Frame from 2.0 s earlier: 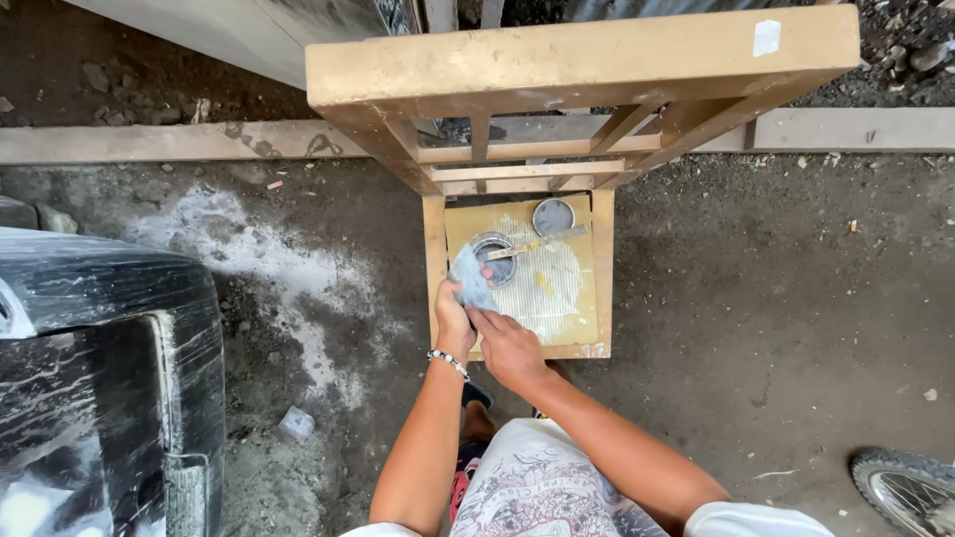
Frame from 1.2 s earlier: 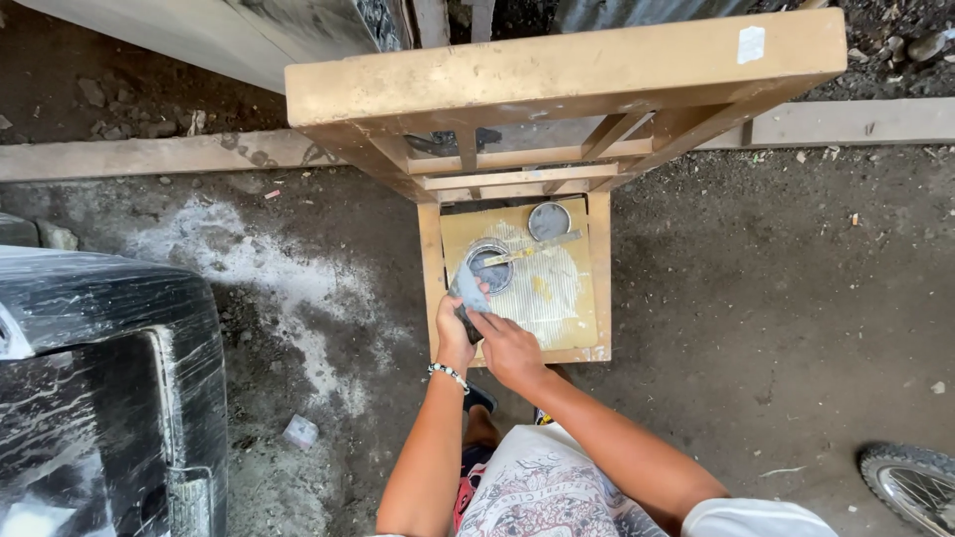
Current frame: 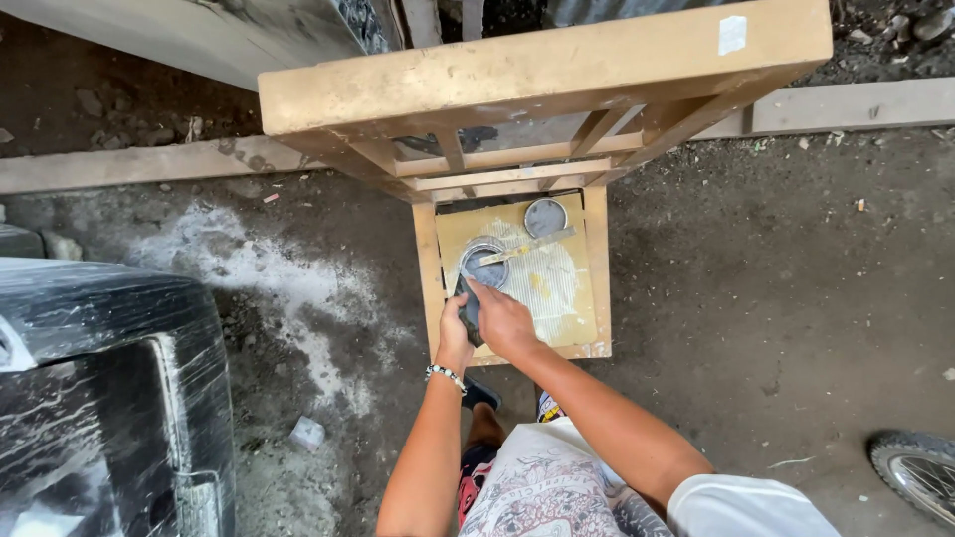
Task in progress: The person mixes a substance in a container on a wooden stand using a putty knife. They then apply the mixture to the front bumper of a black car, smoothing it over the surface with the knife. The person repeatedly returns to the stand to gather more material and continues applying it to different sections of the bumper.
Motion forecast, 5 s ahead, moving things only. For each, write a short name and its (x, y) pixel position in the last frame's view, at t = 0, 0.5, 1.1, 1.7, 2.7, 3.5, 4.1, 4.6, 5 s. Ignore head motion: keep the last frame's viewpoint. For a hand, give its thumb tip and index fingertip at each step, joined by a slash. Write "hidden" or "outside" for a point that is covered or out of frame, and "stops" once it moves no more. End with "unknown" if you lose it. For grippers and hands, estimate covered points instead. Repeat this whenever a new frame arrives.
metal putty scraper: (467, 310) (457, 325) (449, 346) (483, 339) (461, 345) stops
metal putty scraper: (473, 298) (505, 286) (519, 309) (496, 295) (503, 275) (531, 313) (512, 302) (515, 293) (512, 302)
left hand: (461, 294)/(475, 296) (436, 323)/(447, 304) (427, 342)/(438, 317) (476, 333)/(482, 309) (453, 341)/(460, 316) stops
right hand: (482, 310)/(469, 279) (510, 274)/(523, 262) (519, 293)/(530, 288) (505, 299)/(500, 283) (511, 264)/(528, 249) (535, 301)/(543, 297) (520, 285)/(527, 282) (525, 279)/(528, 277) (520, 286)/(522, 283)

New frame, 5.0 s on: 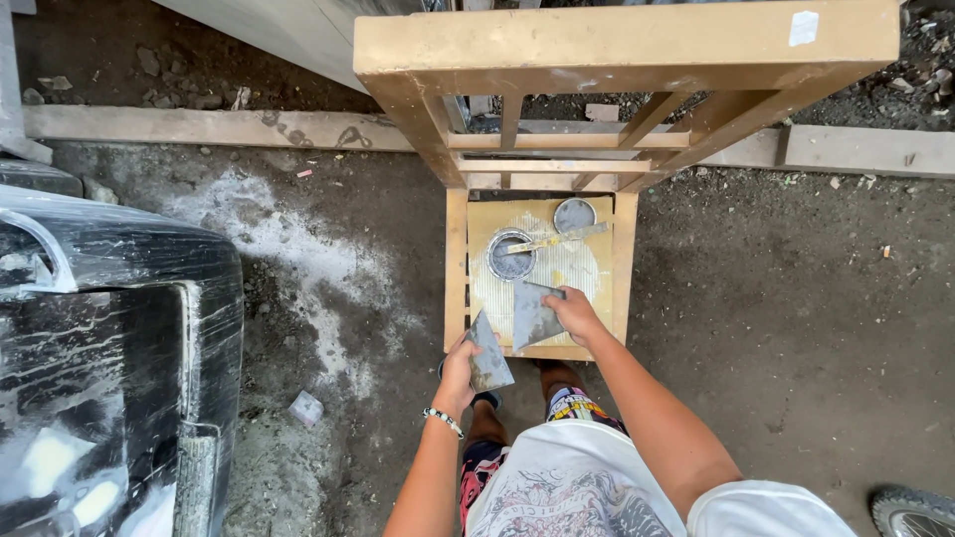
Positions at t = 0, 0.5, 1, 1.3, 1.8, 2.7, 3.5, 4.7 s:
metal putty scraper: (488, 355) (488, 355) (487, 350) (485, 352) (484, 349) (478, 334) (473, 306) (489, 289)
metal putty scraper: (534, 313) (539, 313) (541, 307) (541, 319) (557, 307) (558, 345) (573, 347) (577, 389)
wooden stirring stick: (558, 239) (558, 239) (558, 239) (558, 239) (558, 239) (542, 287) (553, 289) (547, 317)
left hand: (477, 350)/(487, 326) (476, 350)/(487, 327) (477, 343)/(489, 324) (475, 345)/(487, 323) (471, 344)/(482, 320) (463, 324)/(480, 311) (459, 307)/(458, 301) (457, 277)/(465, 278)
right hand: (544, 298)/(546, 296) (550, 301)/(553, 297) (549, 295)/(558, 288) (547, 304)/(557, 298) (570, 299)/(569, 288) (542, 294)/(540, 280) (568, 293)/(557, 285) (564, 334)/(558, 319)

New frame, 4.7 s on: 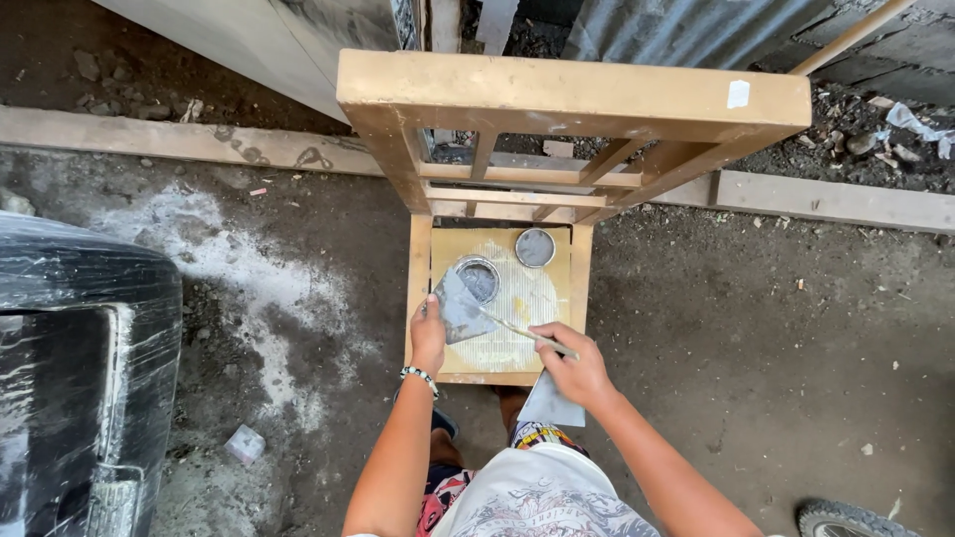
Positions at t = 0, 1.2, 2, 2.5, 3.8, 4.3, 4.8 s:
metal putty scraper: (461, 309) (459, 312) (374, 462) outside outside outside outside
metal putty scraper: (551, 401) (527, 365) (420, 519) outside outside outside outside
wooden stirring stick: (524, 331) (539, 296) (539, 296) (539, 296) hidden hidden hidden
left hand: (431, 296)/(438, 297) (427, 295)/(438, 294) (311, 483)/(334, 453) outside outside outside outside
right hand: (539, 348)/(532, 334) (528, 339)/(533, 337) (425, 462)/(411, 465) outside outside outside outside

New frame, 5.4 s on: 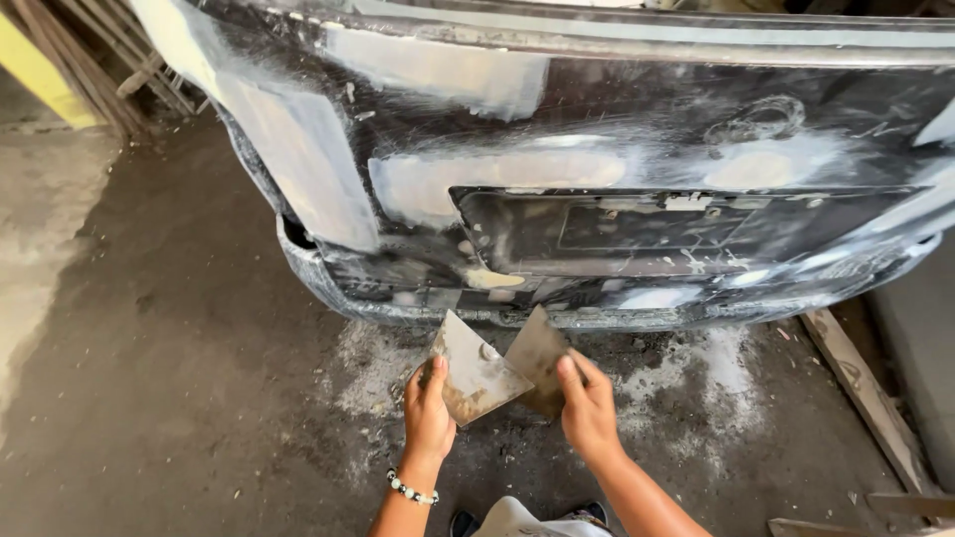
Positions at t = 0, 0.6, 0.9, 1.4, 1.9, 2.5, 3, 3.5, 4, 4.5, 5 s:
metal putty scraper: (475, 373) (498, 338) (525, 337) (499, 339) (500, 332) (428, 332) (383, 318) (385, 330) (351, 326) (328, 307) (323, 302)
metal putty scraper: (539, 358) (538, 367) (558, 331) (567, 326) (576, 350) (521, 354) (437, 355) (432, 308) (409, 344) (317, 298) (296, 301)
left hand: (435, 363)/(449, 360) (491, 351)/(495, 328) (535, 360)/(526, 344) (458, 332)/(475, 317) (457, 330)/(474, 314) (394, 328)/(409, 311) (364, 328)/(389, 330) (382, 353)/(389, 350) (304, 316)/(337, 300) (299, 319)/(330, 317) (304, 320)/(332, 317)
right hand: (563, 364)/(544, 359) (555, 360)/(547, 344) (569, 327)/(558, 310) (559, 332)/(541, 307) (599, 335)/(580, 335) (538, 347)/(533, 346) (449, 347)/(448, 336) (443, 310)/(445, 292) (416, 341)/(408, 321) (328, 324)/(315, 290) (302, 332)/(295, 293)

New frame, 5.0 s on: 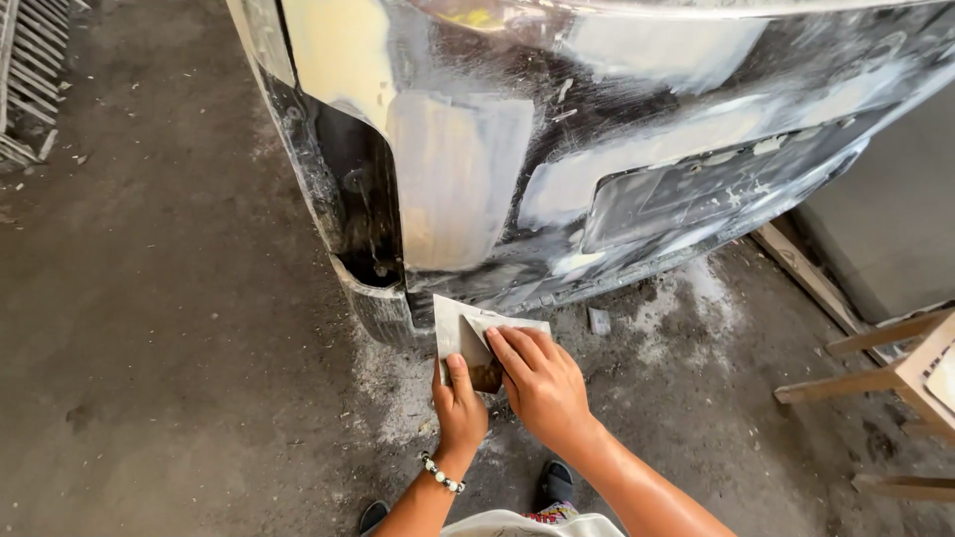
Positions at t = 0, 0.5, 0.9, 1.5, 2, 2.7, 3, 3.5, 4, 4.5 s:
metal putty scraper: (461, 331) (462, 324) (481, 325) (482, 315) (475, 306) (478, 305) (481, 302) (489, 298) (484, 299) (480, 301)
metal putty scraper: (486, 337) (475, 358) (561, 201) (572, 189) (568, 209) (550, 245) (588, 190) (589, 167) (572, 220) (572, 225)
left hand: (453, 357)/(471, 345) (441, 349)/(463, 350) (446, 332)/(465, 318) (447, 322)/(472, 323) (444, 314)/(465, 304) (444, 313)/(467, 300) (449, 311)/(471, 302) (456, 305)/(477, 296) (450, 306)/(469, 295) (449, 308)/(468, 297)
right hand: (501, 371)/(491, 328) (513, 374)/(491, 341) (555, 231)/(535, 200) (557, 219)/(539, 185) (554, 243)/(536, 210) (543, 277)/(523, 248) (582, 228)/(563, 195) (575, 198)/(558, 165) (562, 251)/(543, 224) (568, 264)/(549, 228)

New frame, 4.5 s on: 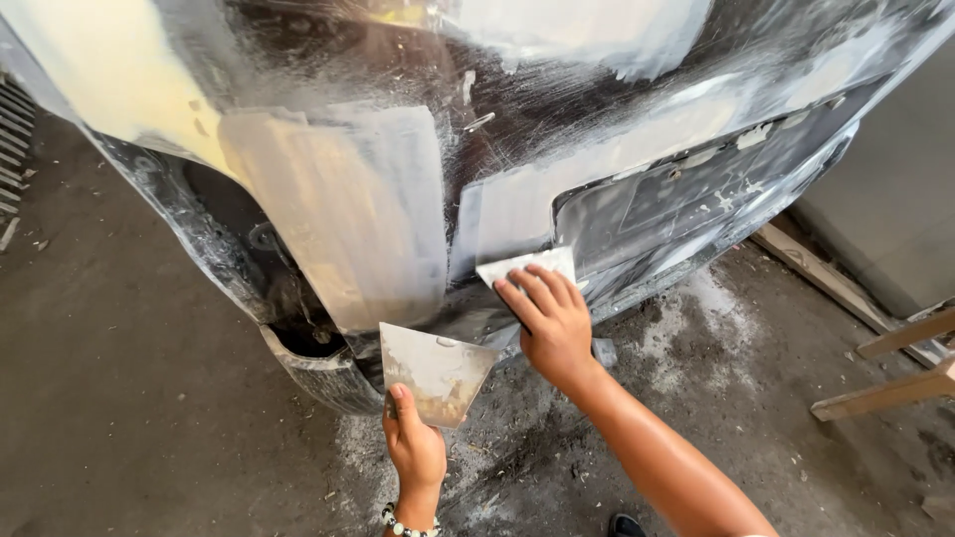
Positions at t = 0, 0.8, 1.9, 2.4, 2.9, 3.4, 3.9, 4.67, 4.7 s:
metal putty scraper: (527, 268) (529, 225) (556, 175) (543, 235) (537, 258) (532, 170) (522, 258) (518, 178) (518, 181)
right hand: (530, 314)/(500, 278) (518, 270)/(488, 232) (555, 223)/(520, 181) (529, 271)/(508, 246) (539, 299)/(510, 267) (530, 223)/(489, 181) (515, 299)/(488, 267) (517, 235)/(475, 191) (517, 236)/(475, 192)

